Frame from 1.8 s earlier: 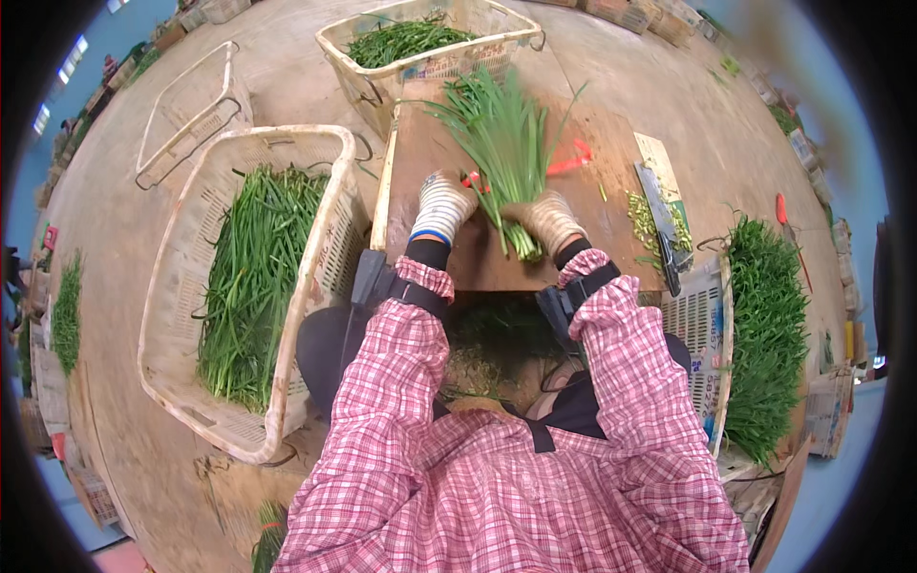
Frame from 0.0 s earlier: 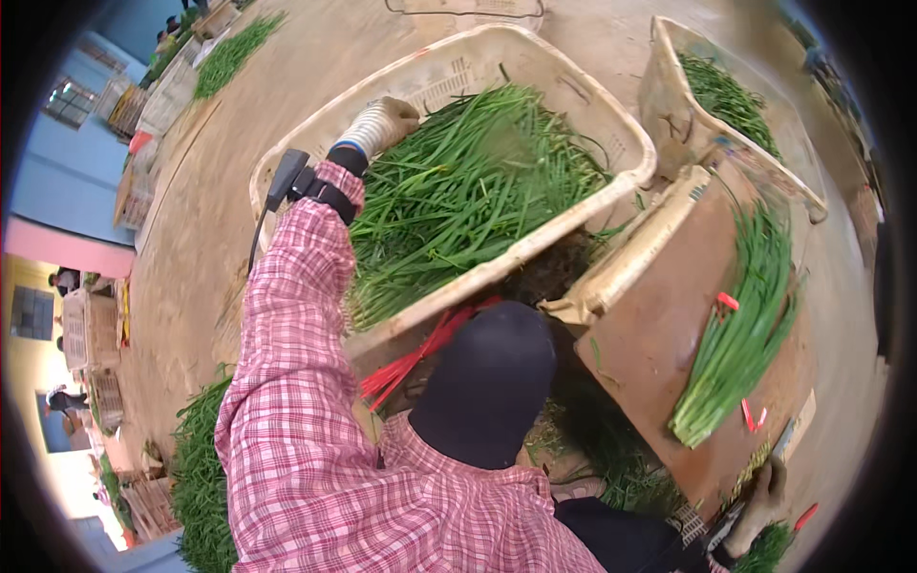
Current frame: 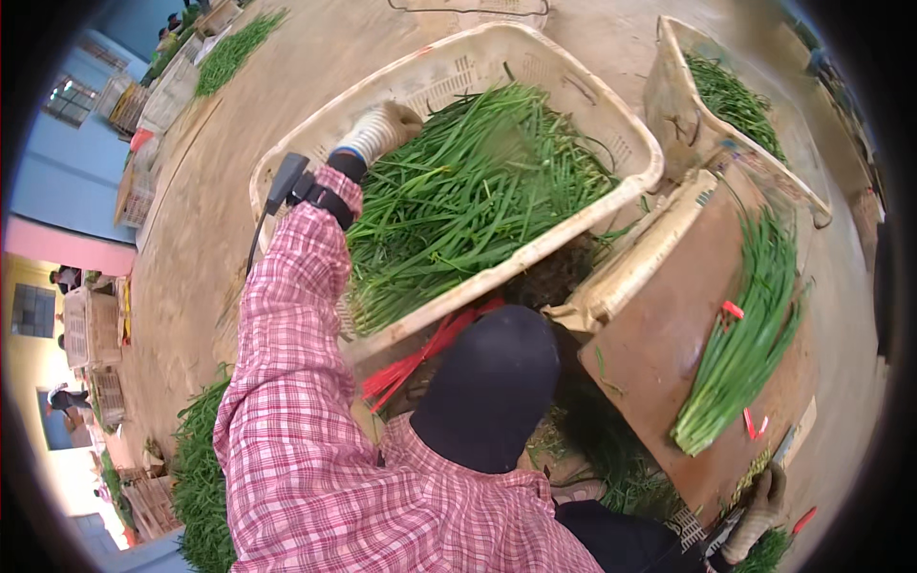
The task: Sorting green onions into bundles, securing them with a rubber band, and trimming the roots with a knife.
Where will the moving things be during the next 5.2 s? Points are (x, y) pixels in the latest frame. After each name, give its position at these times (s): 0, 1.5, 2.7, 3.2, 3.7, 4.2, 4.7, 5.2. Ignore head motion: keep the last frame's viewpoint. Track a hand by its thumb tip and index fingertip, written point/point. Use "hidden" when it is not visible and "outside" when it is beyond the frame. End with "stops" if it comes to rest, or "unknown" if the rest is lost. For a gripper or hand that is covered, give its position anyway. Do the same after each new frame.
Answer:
bunch of green onions: hidden (519, 160) (391, 105) (380, 90) (521, 186) (564, 488) (587, 501) (590, 495)
left hand: (433, 138)/(433, 129) (539, 124)/(531, 94) (362, 96)/(357, 81) (401, 50)/(404, 6) (456, 194)/(494, 14) (495, 516)/(593, 455) (543, 496)/(619, 497) (537, 483)/(598, 503)
right hand: (766, 464)/(765, 456) (760, 296)/(759, 284) (544, 122)/(560, 119) (359, 125)/(381, 30) (660, 114)/(646, 70) (646, 523)/(650, 498) (660, 532)/(664, 525) (637, 504)/(645, 502)

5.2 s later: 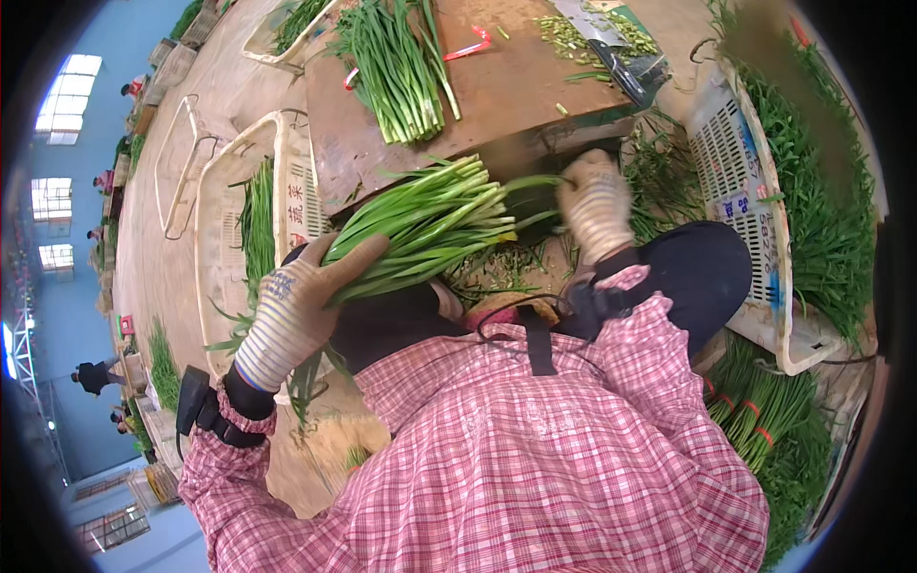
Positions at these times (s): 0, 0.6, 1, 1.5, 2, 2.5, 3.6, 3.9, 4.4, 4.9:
bunch of green onions: (384, 244) (391, 257) (399, 257) (416, 268) (395, 263) (400, 258) (396, 258) (395, 263) (397, 267) (401, 271)
left hand: (338, 286)/(381, 238) (366, 294)/(403, 266) (364, 289)/(413, 269) (366, 300)/(418, 282) (358, 281)/(409, 251) (355, 285)/(409, 256) (358, 292)/(403, 247) (363, 296)/(400, 251) (372, 300)/(405, 245) (377, 299)/(406, 245)
right hand: (561, 193)/(567, 182) (497, 186)/(509, 184) (549, 160)/(552, 161) (506, 221)/(496, 213) (487, 234)/(495, 222) (488, 228)/(484, 200) (501, 208)/(512, 200) (476, 228)/(486, 219) (485, 239)/(491, 229) (477, 237)/(463, 228)

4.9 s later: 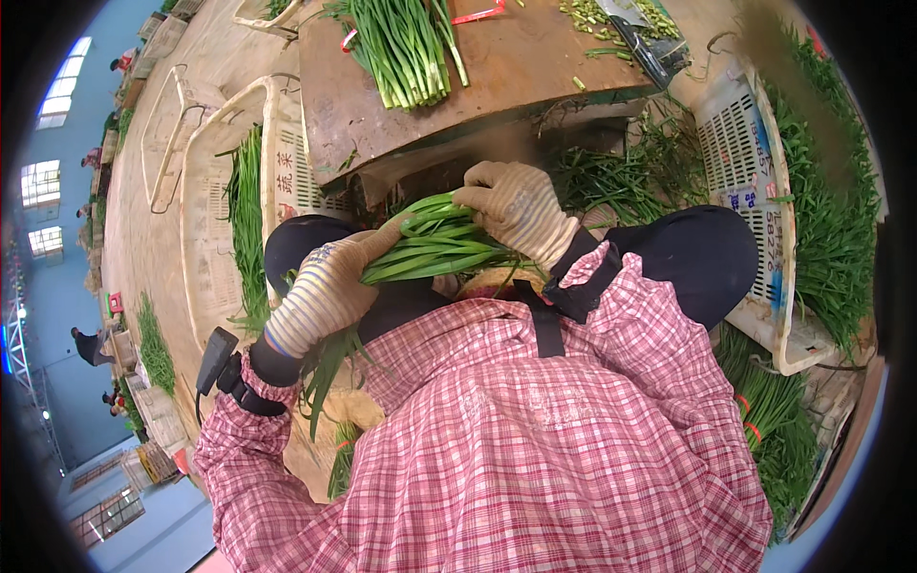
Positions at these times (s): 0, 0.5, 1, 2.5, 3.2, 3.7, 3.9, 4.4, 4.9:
bunch of green onions: (398, 246) (386, 245) (384, 265) (391, 257) (385, 243) (362, 261) (366, 267) (380, 276) (393, 276)
left hand: (371, 276)/(405, 218) (370, 292)/(381, 216) (372, 311)/(388, 242) (384, 312)/(379, 230) (363, 296)/(365, 215) (344, 307)/(359, 279) (346, 316)/(381, 280) (363, 327)/(391, 306) (398, 327)/(400, 282)
right hand: (479, 211)/(465, 201) (524, 204)/(546, 159) (561, 145)/(565, 144) (503, 192)/(500, 198) (551, 159)/(551, 168) (574, 161)/(578, 139) (556, 166)/(561, 147) (522, 169)/(526, 146) (501, 194)/(516, 170)

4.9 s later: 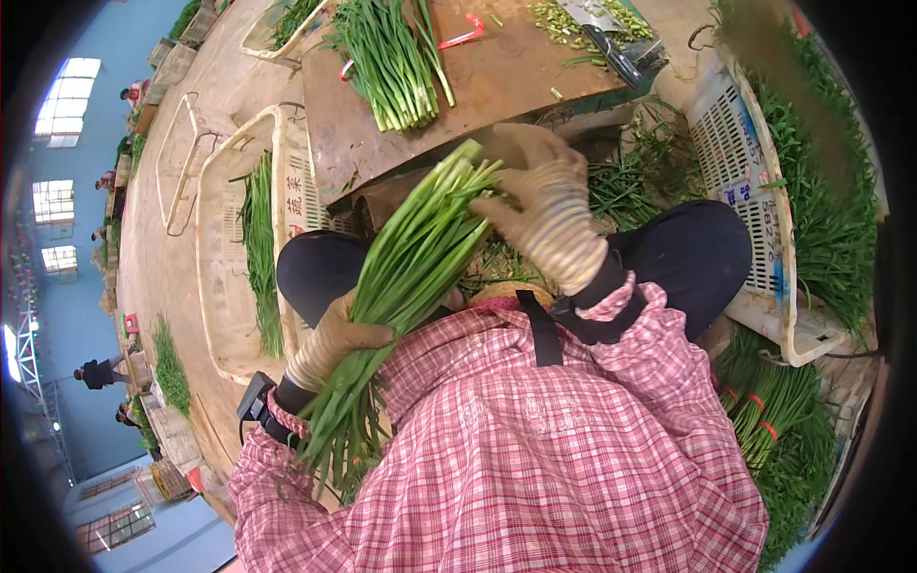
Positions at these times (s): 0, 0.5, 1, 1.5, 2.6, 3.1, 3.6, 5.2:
bunch of green onions: (391, 285) (383, 301) (407, 241) (387, 258) (383, 265) (387, 281) (380, 274) (385, 296)
left hand: (396, 333)/(399, 292) (383, 342)/(388, 282) (398, 302)/(407, 211) (388, 309)/(395, 233) (365, 316)/(378, 289) (376, 320)/(387, 286) (364, 310)/(384, 293) (356, 314)/(388, 307)
right hand: (488, 204)/(502, 181) (585, 176)/(589, 162) (537, 176)/(533, 146) (526, 171)/(527, 156) (513, 181)/(512, 182) (504, 187)/(506, 173) (529, 156)/(535, 160) (560, 100)/(570, 99)

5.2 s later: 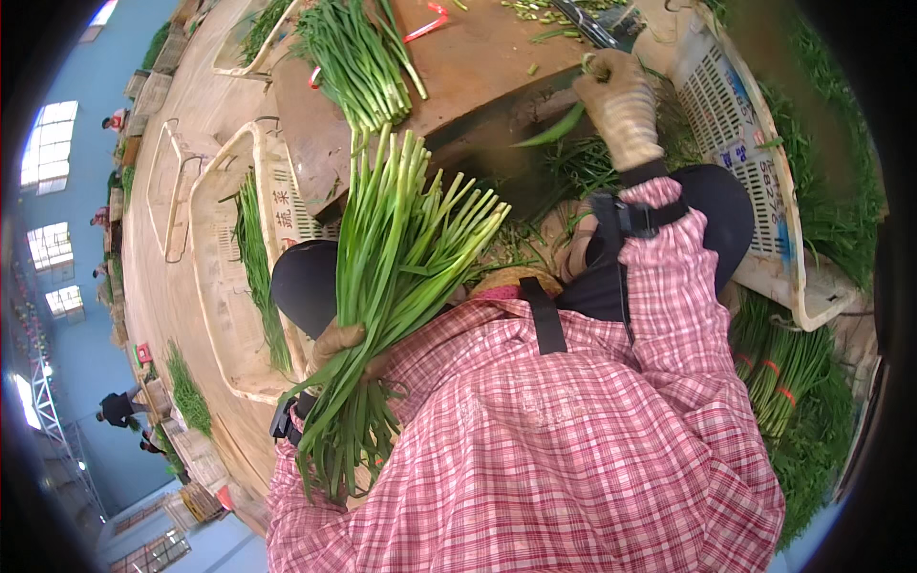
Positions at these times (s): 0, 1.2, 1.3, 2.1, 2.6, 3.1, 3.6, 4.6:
bunch of green onions: (380, 301) (388, 297) (389, 297) (403, 303) (390, 261) (519, 208) (781, 41) (473, 22)
left hand: (353, 323)/(385, 312) (370, 327)/(395, 303) (371, 328)/(395, 303) (391, 342)/(398, 318) (388, 319)/(393, 274) (479, 279)/(499, 190) (445, 222)/(480, 168) (538, 135)/(542, 81)
right hand: (535, 78)/(546, 76) (474, 159)/(482, 145) (471, 170)/(476, 156) (496, 130)/(502, 121) (579, 199)/(474, 151) (631, 102)/(568, 73) unknown

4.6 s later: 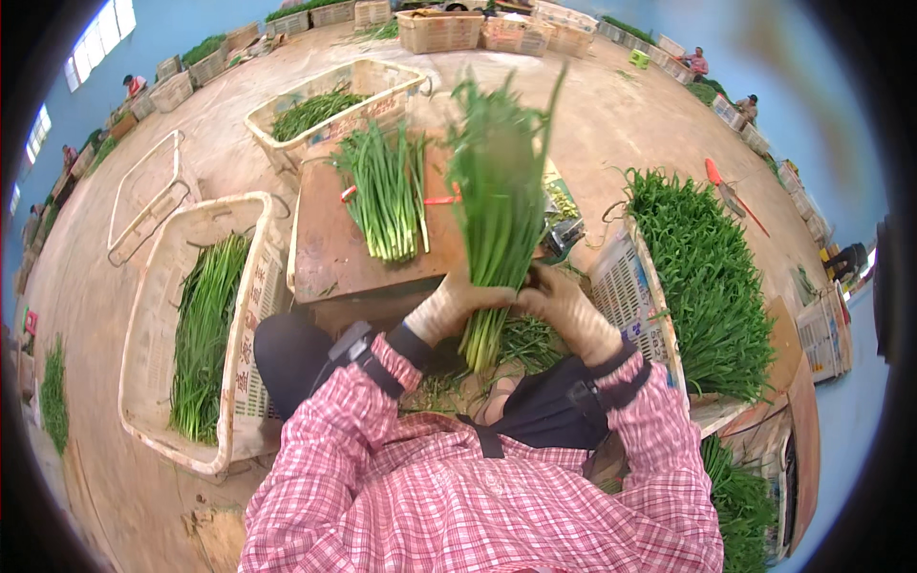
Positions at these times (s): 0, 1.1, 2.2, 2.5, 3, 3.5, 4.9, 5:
bunch of green onions: (500, 215) (434, 124) (404, 182) (408, 181) stops
red tie band: (440, 201) (440, 201) (440, 201) (456, 199) (460, 191) stops
left hand: (516, 293)/(522, 262) (462, 143)/(462, 129) (438, 216)/(442, 209) (445, 214)/(451, 205) (373, 217)/(356, 209) (412, 216)/(365, 185) (398, 198)/(400, 178) (400, 198)/(401, 177)
right hand: (522, 286)/(520, 264) (440, 220)/(464, 179) (450, 225)/(453, 231) (455, 186)/(460, 195) (452, 221)/(456, 217) (460, 209)/(463, 207) (421, 187)/(433, 190) (422, 183)/(432, 187)

